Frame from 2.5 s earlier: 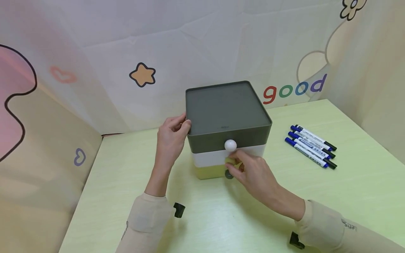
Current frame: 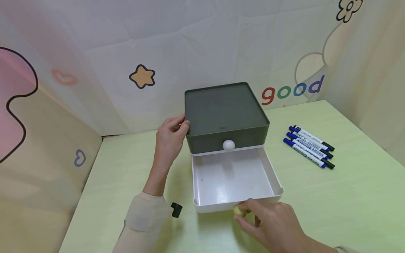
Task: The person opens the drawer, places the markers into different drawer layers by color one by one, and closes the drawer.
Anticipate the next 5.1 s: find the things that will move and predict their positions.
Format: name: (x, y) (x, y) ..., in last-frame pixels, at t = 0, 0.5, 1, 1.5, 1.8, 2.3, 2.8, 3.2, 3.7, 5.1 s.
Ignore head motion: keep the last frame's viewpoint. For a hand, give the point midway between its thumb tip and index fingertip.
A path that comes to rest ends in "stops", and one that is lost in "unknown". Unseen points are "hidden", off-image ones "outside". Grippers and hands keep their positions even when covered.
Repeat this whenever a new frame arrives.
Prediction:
right hand: (237, 210) (238, 220) (238, 225) (236, 226) (241, 221) (261, 196) (289, 162) (307, 143) (313, 135) (297, 146)

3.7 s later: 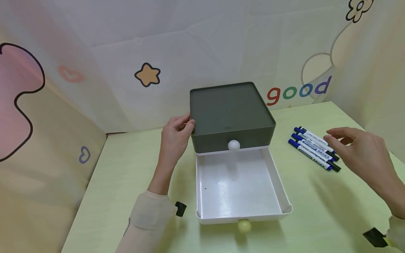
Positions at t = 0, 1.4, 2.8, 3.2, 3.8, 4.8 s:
blue-capped whiteboard marker: (310, 155) (309, 154) (307, 156) (311, 151) (318, 141) (299, 145)
right hand: (320, 137) (302, 147) (300, 153) (303, 149) (314, 142) (297, 149)

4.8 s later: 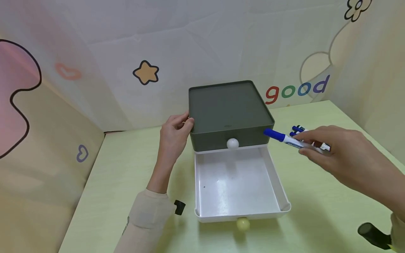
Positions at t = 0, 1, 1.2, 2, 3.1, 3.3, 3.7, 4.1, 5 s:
blue-capped whiteboard marker: (298, 144) (251, 174) (246, 181) (240, 194) (240, 212) stops
right hand: (295, 147) (249, 175) (242, 182) (236, 193) (236, 194) (237, 195) (240, 193) (249, 183) (290, 152)

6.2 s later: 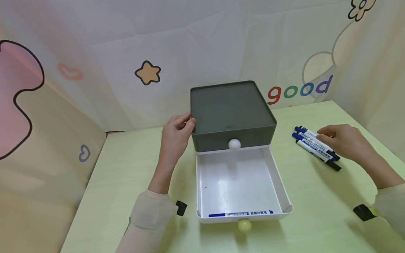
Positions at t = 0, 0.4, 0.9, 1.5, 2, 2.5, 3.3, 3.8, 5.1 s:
blue-capped whiteboard marker: (314, 146) (314, 146) (314, 146) (314, 146) (314, 147) (314, 147) (318, 137) (323, 130) (267, 159)
right hand: (312, 135) (311, 137) (308, 141) (306, 142) (306, 144) (306, 144) (309, 136) (315, 132) (265, 161)

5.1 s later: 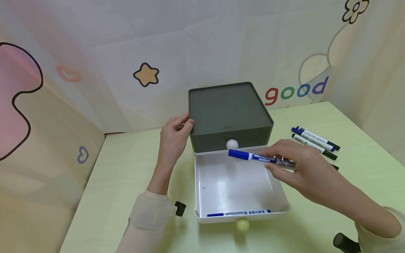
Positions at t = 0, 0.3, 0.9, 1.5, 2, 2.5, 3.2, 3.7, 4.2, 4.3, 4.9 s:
blue-capped whiteboard marker: (263, 159) (249, 174) (237, 190) (237, 194) (235, 208) stops
right hand: (262, 161) (246, 174) (232, 189) (231, 194) (233, 191) (238, 183) (269, 163) (291, 152) (307, 132) (309, 130) (319, 130)

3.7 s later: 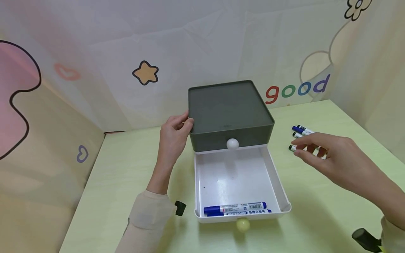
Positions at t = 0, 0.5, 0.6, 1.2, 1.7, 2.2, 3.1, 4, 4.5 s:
blue-capped whiteboard marker: (310, 136) (310, 136) (310, 136) (310, 136) (310, 136) (310, 136) (313, 138) (314, 139) (319, 135)
right hand: (292, 151) (309, 131) (311, 129) (320, 129) (319, 134) (315, 134) (313, 138) (312, 139) (315, 136)

